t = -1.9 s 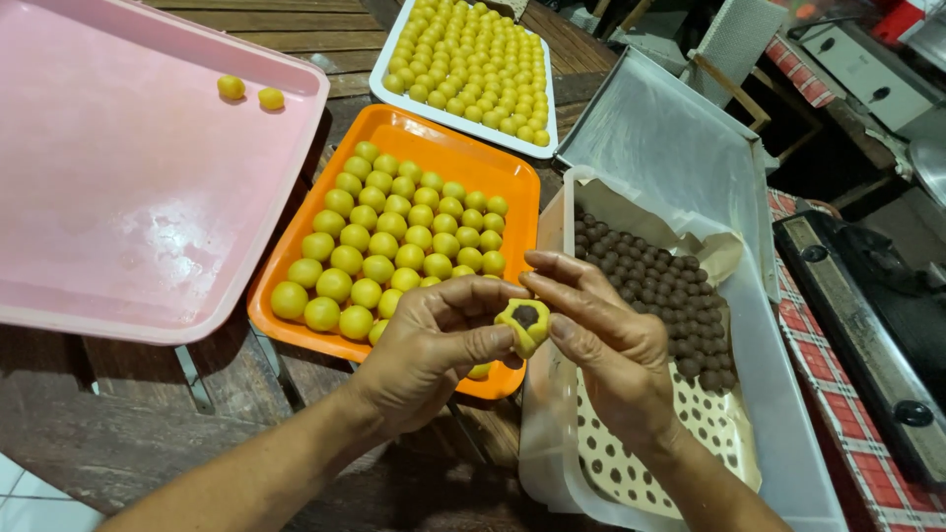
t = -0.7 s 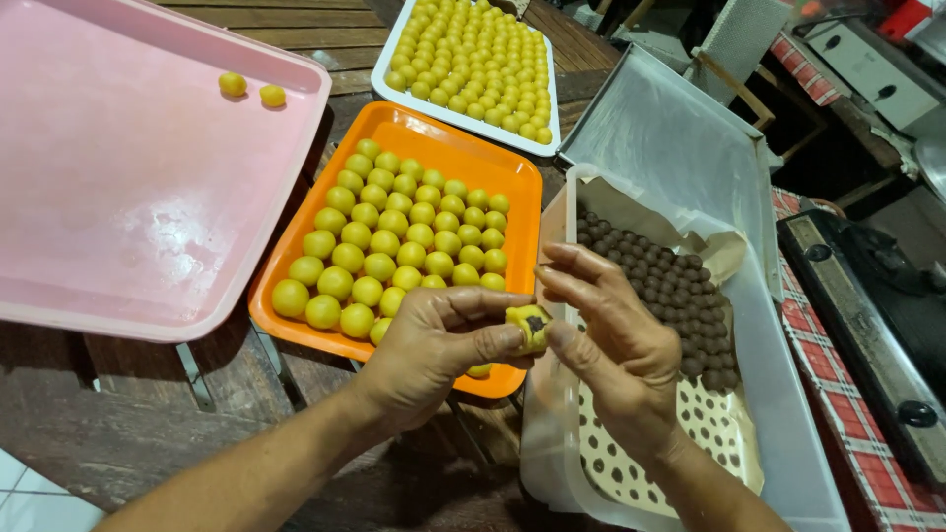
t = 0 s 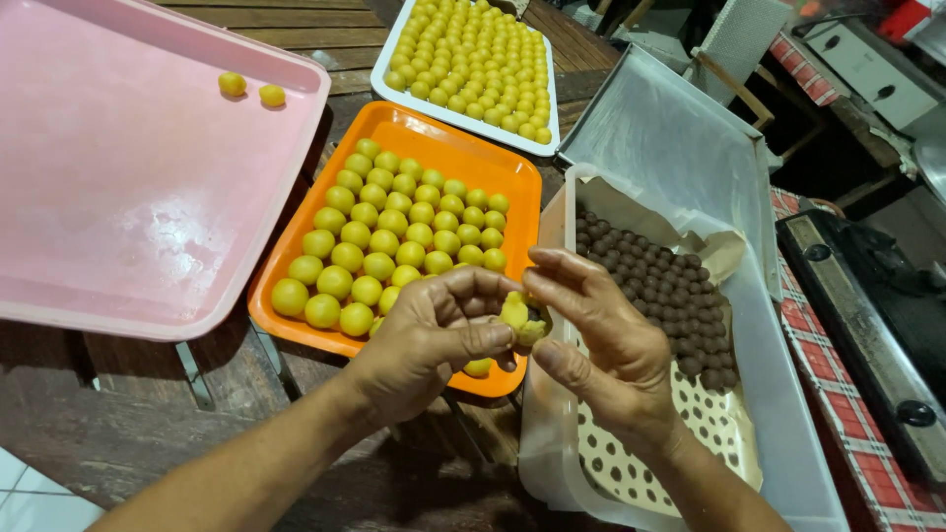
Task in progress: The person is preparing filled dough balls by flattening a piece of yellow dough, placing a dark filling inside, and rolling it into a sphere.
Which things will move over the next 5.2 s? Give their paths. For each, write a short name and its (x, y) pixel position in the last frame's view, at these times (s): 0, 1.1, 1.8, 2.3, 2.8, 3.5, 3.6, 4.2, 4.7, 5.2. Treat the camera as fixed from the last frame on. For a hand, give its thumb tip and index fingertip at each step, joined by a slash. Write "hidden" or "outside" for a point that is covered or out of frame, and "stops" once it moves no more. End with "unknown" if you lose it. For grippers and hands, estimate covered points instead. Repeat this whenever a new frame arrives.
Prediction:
yellow dough ball with dark filling: (523, 321) (527, 333) (520, 340) (524, 339) (525, 344) (516, 326) (517, 329) (528, 328) (519, 320) (503, 300)
left hand: (511, 335)/(518, 298) (510, 324)/(542, 312) (512, 318)/(533, 340) (514, 321)/(537, 341) (511, 333)/(548, 322) (507, 320)/(537, 297) (508, 324)/(540, 301) (514, 327)/(549, 314) (518, 333)/(533, 284) (508, 323)/(499, 249)
right hand: (537, 346)/(533, 282) (531, 358)/(531, 289) (532, 348)/(522, 303) (542, 345)/(525, 301) (540, 351)/(524, 306) (522, 353)/(525, 295) (525, 350)/(526, 300) (542, 341)/(537, 285) (548, 332)/(550, 265) (534, 342)/(533, 279)

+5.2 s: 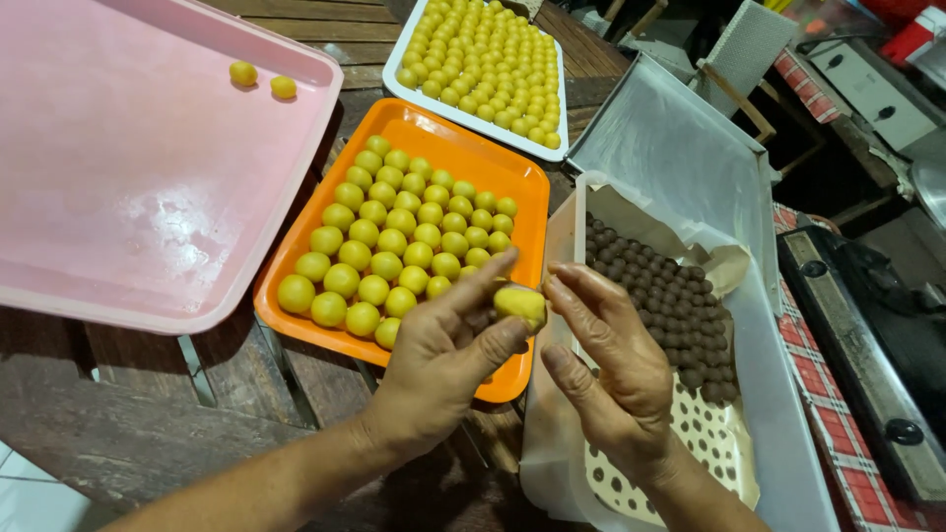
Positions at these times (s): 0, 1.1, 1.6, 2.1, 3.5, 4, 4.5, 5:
yellow dough ball with dark filling: (519, 306) (534, 329) (541, 330) (531, 332) (534, 323) (535, 321) (447, 384) (413, 439)
left hand: (524, 330)/(516, 254) (539, 350)/(551, 315) (530, 335)/(544, 302) (518, 318)/(530, 313) (524, 320)/(537, 311) (528, 317)/(548, 311) (433, 346)/(491, 362) (301, 475)/(402, 398)
right hand: (550, 351)/(552, 286) (547, 353)/(538, 314) (544, 354)/(546, 290) (534, 352)/(534, 296) (564, 346)/(571, 270) (566, 326)/(563, 276) (643, 380)/(643, 313) outside/(216, 398)

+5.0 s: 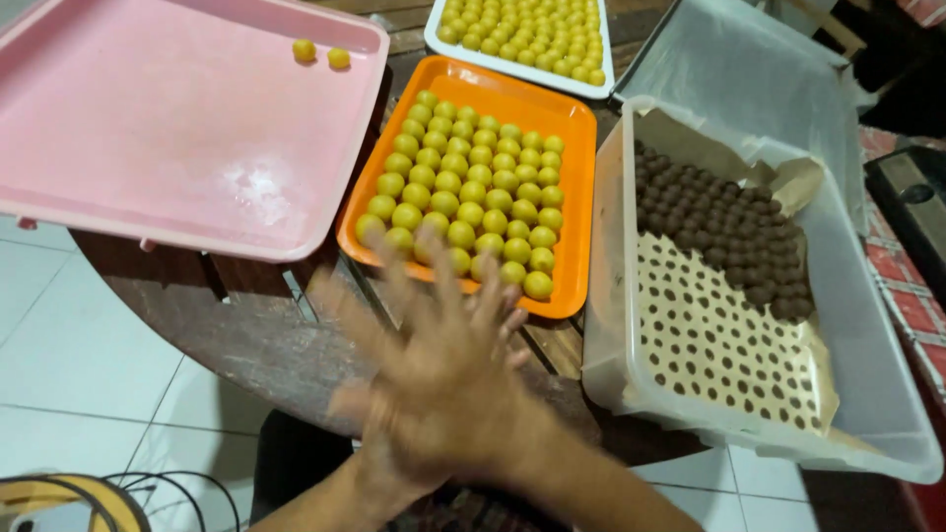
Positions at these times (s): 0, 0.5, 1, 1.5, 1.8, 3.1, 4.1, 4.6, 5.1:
yellow dough ball with dark filling: (477, 325) (447, 374) (402, 422) (397, 425) (414, 411) hidden hidden (477, 389) (475, 396)
left hand: (389, 351)/(465, 297) (406, 320)/(473, 300) (377, 327)/(434, 309) (339, 334)/(425, 309) (382, 349)/(446, 337) (342, 332)/(431, 307) (388, 350)/(466, 310) (406, 338)/(494, 332) (404, 336)/(489, 321)
right hand: (335, 406)/(321, 279) (463, 314)/(456, 220) (387, 441)/(376, 328) (388, 374)/(390, 276) (416, 360)/(402, 270) (371, 451)/(377, 314) (345, 477)/(329, 347) (497, 330)/(487, 265) (461, 422)/(470, 368)

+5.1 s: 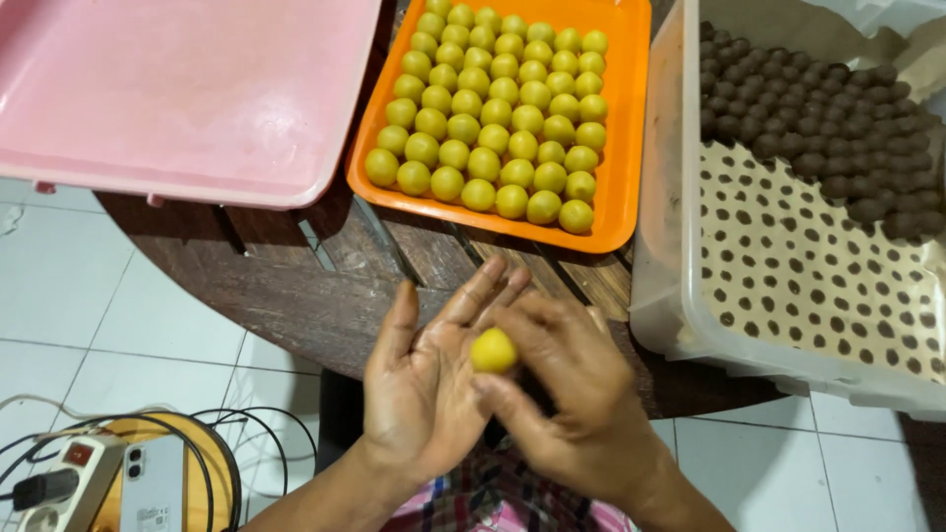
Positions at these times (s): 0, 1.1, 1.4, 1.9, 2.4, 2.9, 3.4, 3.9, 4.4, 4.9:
yellow dough ball with dark filling: (494, 350) (445, 368) hidden hidden hidden (469, 338) (444, 351) (449, 339) (455, 328) (443, 345)
left hand: (409, 285)/(509, 262) (378, 279)/(472, 263) (408, 278)/(471, 257) (407, 288)/(484, 271) (371, 272)/(474, 247) (406, 282)/(480, 284) (340, 273)/(441, 231) (369, 282)/(445, 272) (384, 267)/(482, 242) (368, 392)/(359, 274)
right hand: (477, 380)/(483, 319) (443, 369)/(426, 243) (397, 425)/(348, 311) (396, 343)/(400, 222) (352, 383)/(331, 259) (444, 302)/(427, 192) (392, 423)/(387, 290) (389, 400)/(389, 270) (440, 356)/(440, 296) (410, 320)/(405, 207)

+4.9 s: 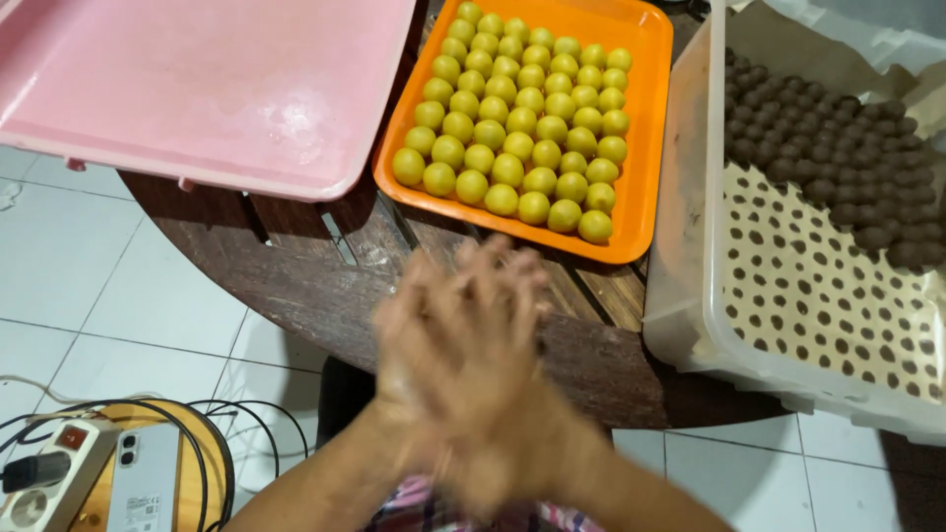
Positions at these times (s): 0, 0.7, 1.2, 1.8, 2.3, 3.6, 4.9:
yellow dough ball with dark filling: (476, 341) (460, 364) hidden hidden (476, 336) (445, 323) hidden
left hand: (408, 382)/(402, 267) (421, 272)/(494, 265) (392, 277)/(484, 255) (387, 296)/(453, 244) (403, 271)/(496, 269) (446, 269)/(471, 275) outside
right hand: (453, 314)/(451, 204) (459, 363)/(433, 251) (420, 339)/(411, 227) (388, 427)/(364, 298) (472, 279)/(458, 190) (485, 331)/(512, 229) (682, 306)/(726, 223)

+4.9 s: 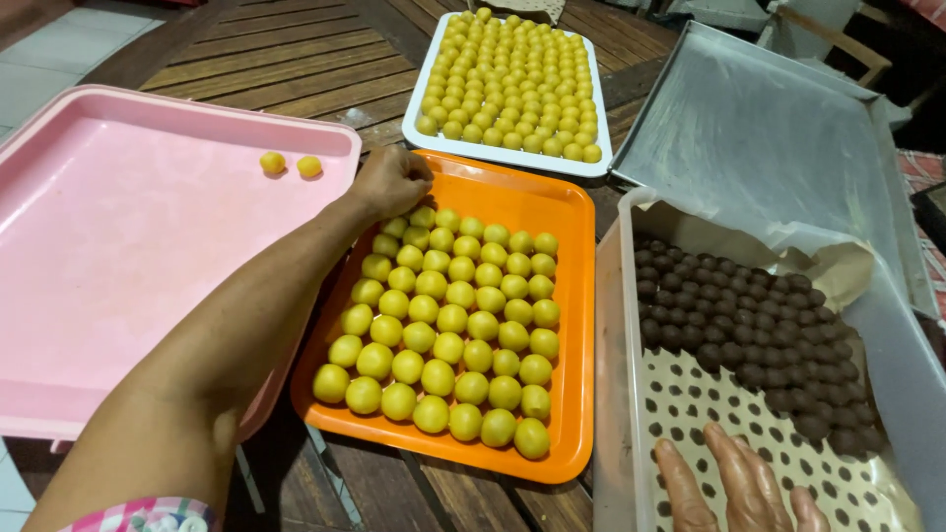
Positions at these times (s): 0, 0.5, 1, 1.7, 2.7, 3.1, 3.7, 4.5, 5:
yellow dough piece: (272, 163) (272, 163) (309, 198) (399, 284) (488, 380) (509, 377) (543, 389) outside (653, 518)
left hand: (421, 184)/(432, 183) (401, 159)/(408, 159) (279, 166)/(290, 157) (410, 284)/(417, 261) (507, 398)/(501, 350) (523, 374)/(519, 350) (537, 378)/(545, 352) (638, 497)/(666, 505) (643, 504)/(663, 477)
right hand: outside/(654, 443) (637, 529)/(657, 448) (627, 525)/(652, 446) (634, 509)/(657, 447) outside/(659, 463) outside/(658, 463) outside/(678, 477) outside/(678, 503) outside/(709, 484)

